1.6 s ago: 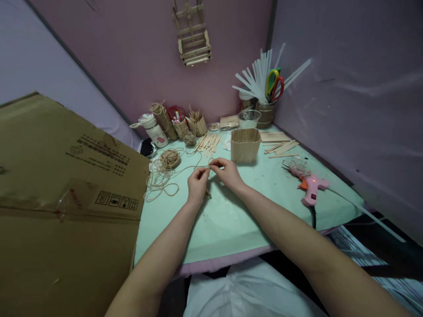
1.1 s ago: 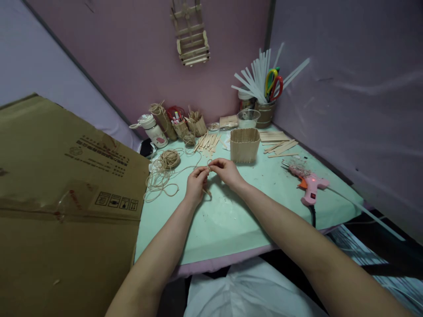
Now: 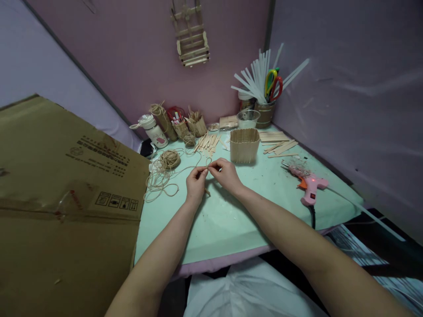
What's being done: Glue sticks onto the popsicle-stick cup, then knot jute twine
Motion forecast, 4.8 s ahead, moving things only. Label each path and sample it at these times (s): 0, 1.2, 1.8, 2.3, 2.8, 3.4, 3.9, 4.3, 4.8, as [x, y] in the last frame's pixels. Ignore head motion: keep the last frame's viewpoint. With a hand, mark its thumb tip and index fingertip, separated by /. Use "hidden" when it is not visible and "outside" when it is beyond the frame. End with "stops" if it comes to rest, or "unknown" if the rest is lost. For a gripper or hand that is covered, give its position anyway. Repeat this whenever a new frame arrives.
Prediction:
knotted jute twine strand: [207, 169] [211, 170] [219, 173] [215, 168] [218, 175] [220, 174] [207, 170] stops
left hand: [208, 170]/[207, 169] [211, 173]/[212, 173] [220, 177]/[220, 182] [213, 171]/[216, 171] [218, 176]/[221, 178] [220, 176]/[223, 177] [207, 171]/[211, 173] stops
right hand: [210, 168]/[208, 169] [209, 168]/[211, 169] [217, 160]/[220, 163] [214, 156]/[217, 162] [209, 165]/[213, 168] [216, 159]/[217, 163] [210, 169]/[207, 172] [210, 168]/[210, 170] [210, 166]/[211, 168]

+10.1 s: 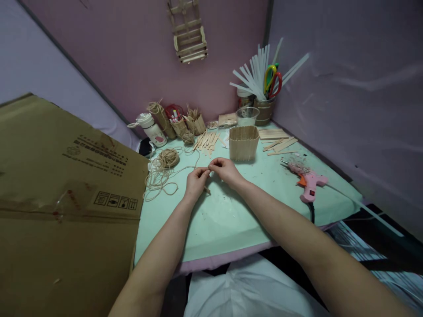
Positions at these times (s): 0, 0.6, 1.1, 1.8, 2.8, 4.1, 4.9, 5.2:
knotted jute twine strand: [209, 168] [213, 166] [213, 170] [221, 172] [207, 168] [210, 167] stops
left hand: [210, 171]/[211, 172] [212, 170]/[214, 171] [215, 171]/[215, 173] [220, 175]/[221, 178] [207, 168]/[209, 168] [211, 170]/[212, 170] stops
right hand: [209, 165]/[210, 166] [213, 157]/[215, 159] [207, 163]/[210, 167] [215, 155]/[220, 161] [210, 166]/[209, 167] stops

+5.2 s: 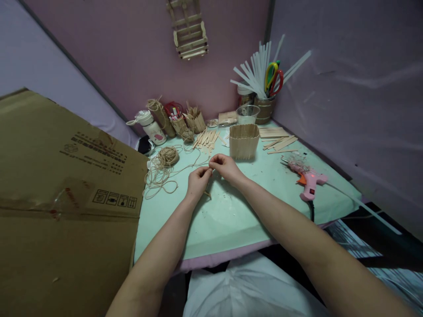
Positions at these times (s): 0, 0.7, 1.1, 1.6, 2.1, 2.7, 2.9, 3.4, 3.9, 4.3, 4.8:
left hand: [212, 169]/[213, 171] [207, 167]/[207, 167] [210, 168]/[209, 168] [208, 166]/[207, 164] [208, 166]/[208, 167] [205, 165]/[205, 168] [205, 165]/[205, 167] [216, 172]/[215, 177] [214, 170]/[214, 170] [211, 168]/[213, 166] [216, 171]/[218, 170]
right hand: [209, 164]/[211, 164] [210, 163]/[209, 161] [210, 165]/[211, 162] [210, 163]/[206, 164] [210, 167]/[208, 171] [208, 165]/[207, 168] [207, 166]/[208, 167] [215, 160]/[217, 163] [213, 155]/[216, 159] stops

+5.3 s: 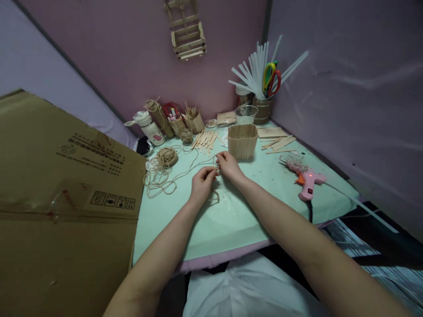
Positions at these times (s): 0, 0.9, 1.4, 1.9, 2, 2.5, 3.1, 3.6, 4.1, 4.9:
knotted jute twine strand: [217, 168] [206, 166] [209, 166] [207, 166] [207, 166] [207, 166] [208, 165] [206, 165] [205, 167] [210, 166]
left hand: [216, 171]/[217, 170] [206, 167]/[208, 167] [209, 168]/[211, 170] [208, 167]/[207, 170] [207, 167]/[207, 169] [207, 168]/[207, 169] [206, 166]/[206, 166] [206, 166]/[206, 166] [204, 167]/[203, 171] [209, 168]/[211, 171]
right hand: [218, 155]/[216, 157] [207, 163]/[209, 165] [208, 161]/[211, 162] [208, 164]/[208, 163] [208, 163]/[208, 163] [208, 163]/[206, 162] [210, 164]/[210, 164] [208, 163]/[207, 165] [207, 167]/[206, 169] [208, 160]/[210, 163]

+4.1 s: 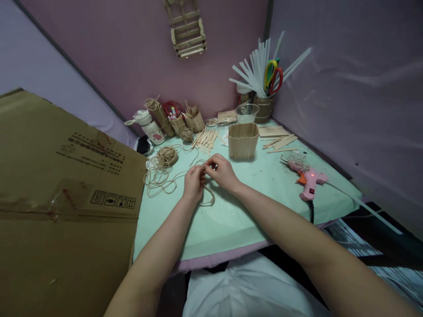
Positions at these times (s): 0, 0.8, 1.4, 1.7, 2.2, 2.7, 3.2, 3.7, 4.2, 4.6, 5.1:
knotted jute twine strand: [204, 166] [209, 165] [215, 168] [210, 165] [214, 171] [220, 171] [206, 167] stops
left hand: [204, 166]/[203, 171] [209, 167]/[211, 170] [216, 172]/[216, 177] [210, 168]/[212, 168] [212, 170]/[215, 171] [218, 174]/[221, 177] [206, 167]/[208, 167] [205, 168]/[209, 169] [207, 167]/[209, 168] stops
right hand: [207, 167]/[206, 168] [208, 160]/[209, 162] [215, 156]/[217, 159] [214, 156]/[215, 158] [207, 161]/[209, 164] [216, 153]/[219, 158] [213, 161]/[209, 159] [208, 165]/[206, 168] [206, 164]/[208, 165] [208, 165]/[207, 168] [208, 161]/[209, 163]

